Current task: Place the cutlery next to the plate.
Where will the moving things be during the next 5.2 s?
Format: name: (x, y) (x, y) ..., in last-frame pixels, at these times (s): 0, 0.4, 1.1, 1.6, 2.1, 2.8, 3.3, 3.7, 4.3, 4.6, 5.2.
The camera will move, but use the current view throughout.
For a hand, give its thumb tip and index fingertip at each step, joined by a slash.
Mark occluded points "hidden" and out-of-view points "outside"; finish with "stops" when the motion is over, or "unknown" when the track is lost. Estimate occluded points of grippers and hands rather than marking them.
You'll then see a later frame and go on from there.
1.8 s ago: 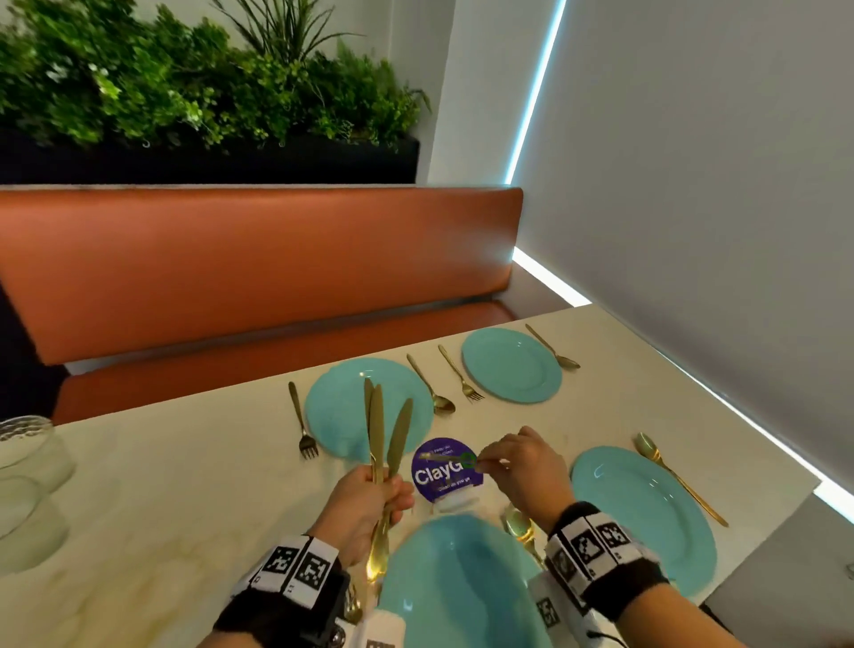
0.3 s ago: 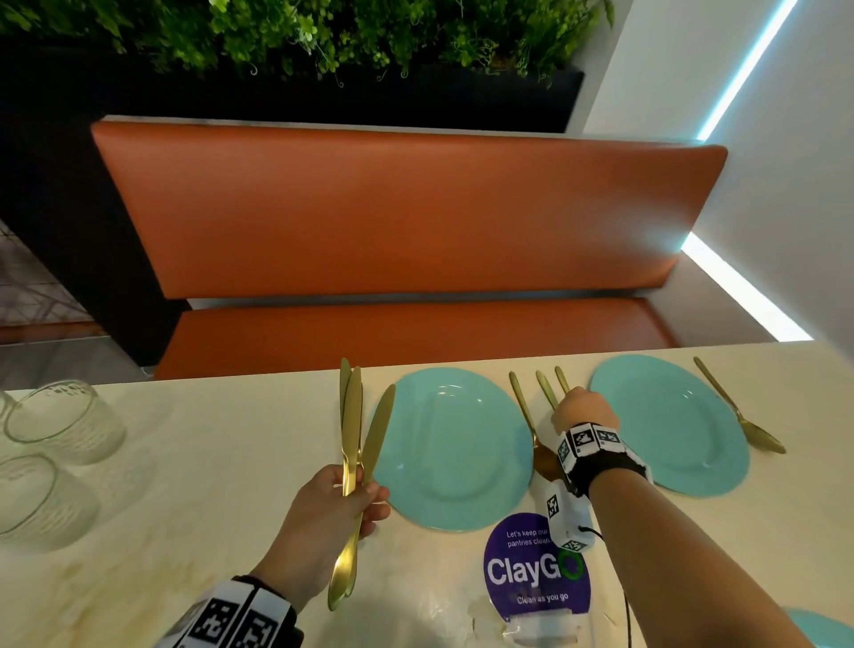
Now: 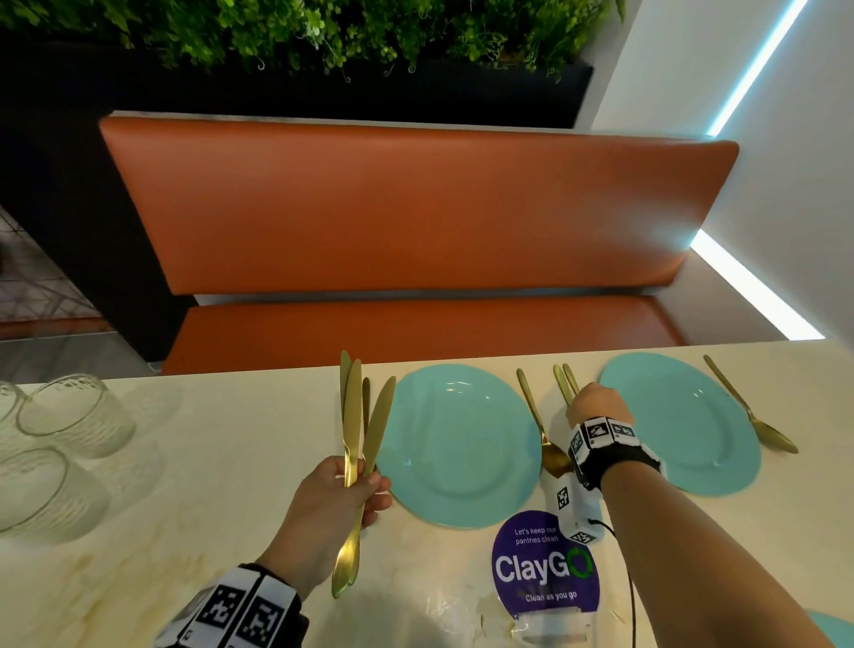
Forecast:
gold knife: (566, 390) (565, 390) (581, 430) stops
gold knife: (372, 445) (376, 447) (408, 481) (370, 480) (341, 479) (358, 404) (358, 433) stops
gold knife: (352, 445) (356, 447) (367, 487) (213, 606) (110, 451) (141, 439) (154, 450) (278, 543) outside outside outside
gold knife: (344, 387) (347, 390) (359, 450) (213, 556) (95, 443) (129, 422) (134, 447) (251, 547) (422, 603) (438, 609) outside
left hand: (376, 471)/(377, 468) (380, 476)/(380, 471) (373, 544)/(381, 527) outside (119, 495)/(112, 493) (141, 482)/(142, 472) (150, 494)/(157, 478) (251, 615)/(270, 609) outside/(434, 633) outside/(450, 639) outside
right hand: (584, 406)/(585, 409) (584, 403)/(585, 406) (386, 566)/(372, 560) outside (313, 492)/(336, 481) (361, 416)/(360, 424) (214, 434)/(234, 443) (268, 588)/(240, 628) outside outside outside

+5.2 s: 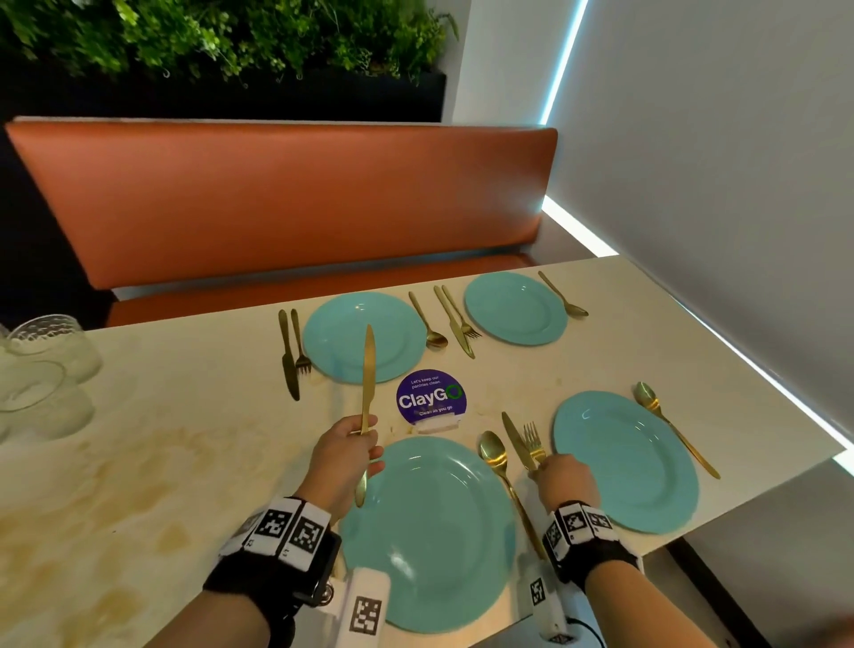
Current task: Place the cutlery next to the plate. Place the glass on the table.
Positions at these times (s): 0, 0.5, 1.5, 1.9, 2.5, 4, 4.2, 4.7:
gold knife: (367, 408) (316, 444) (317, 524) (323, 525) (302, 522) hidden (295, 499) (295, 499)
clear textured glass: (47, 399) (47, 399) (47, 399) (47, 399) (47, 399) (126, 385) (232, 397) (542, 377)
clear textured glass: outside outside outside outside outside outside (51, 389) (318, 359)
left hand: (370, 430)/(377, 417) (310, 479)/(321, 470) (164, 579)/(165, 568) (158, 580)/(157, 572) (102, 522)/(112, 517) (19, 421)/outside (117, 419)/(93, 373) (350, 392)/(329, 341)
right hand: (533, 466)/(539, 473) (301, 501)/(305, 484) (306, 596)/(314, 591) (315, 589)/(324, 590) (269, 547)/(283, 543) (91, 420)/(157, 367) (201, 428)/(263, 379) (512, 387)/(560, 378)

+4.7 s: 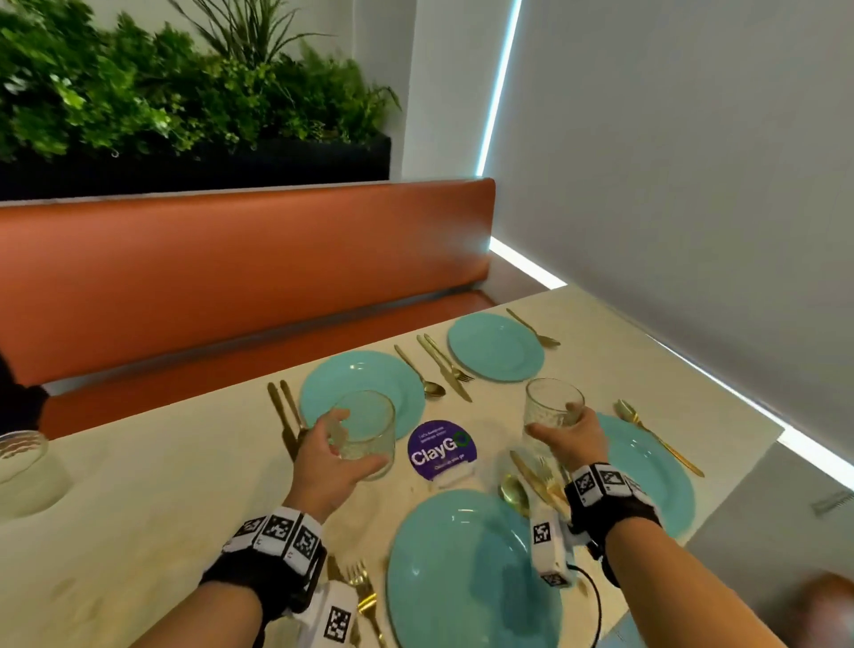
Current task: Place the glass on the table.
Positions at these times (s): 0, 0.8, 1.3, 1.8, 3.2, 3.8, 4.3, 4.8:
clear textured glass: (552, 412) (595, 369) stops
clear textured glass: (362, 433) (473, 372) (490, 377) (520, 384) (518, 403) stops
clear textured glass: (27, 472) (27, 472) (27, 472) (27, 472) (27, 472) (27, 472) (34, 467) (315, 415)
clear textured glass: outside outside outside outside outside outside outside (120, 442)
left hand: (387, 459)/(352, 410) (487, 395)/(455, 362) (504, 400)/(477, 369) (533, 405)/(496, 374) (116, 486)/(106, 480) outside outside (156, 463)/(119, 433)
right hand: (529, 426)/(567, 410) (576, 374)/(610, 375) (552, 398)/(582, 375) (510, 413)/(515, 391) (233, 426)/(240, 432) outside/(98, 439) (3, 504)/(77, 450) (294, 436)/(344, 400)

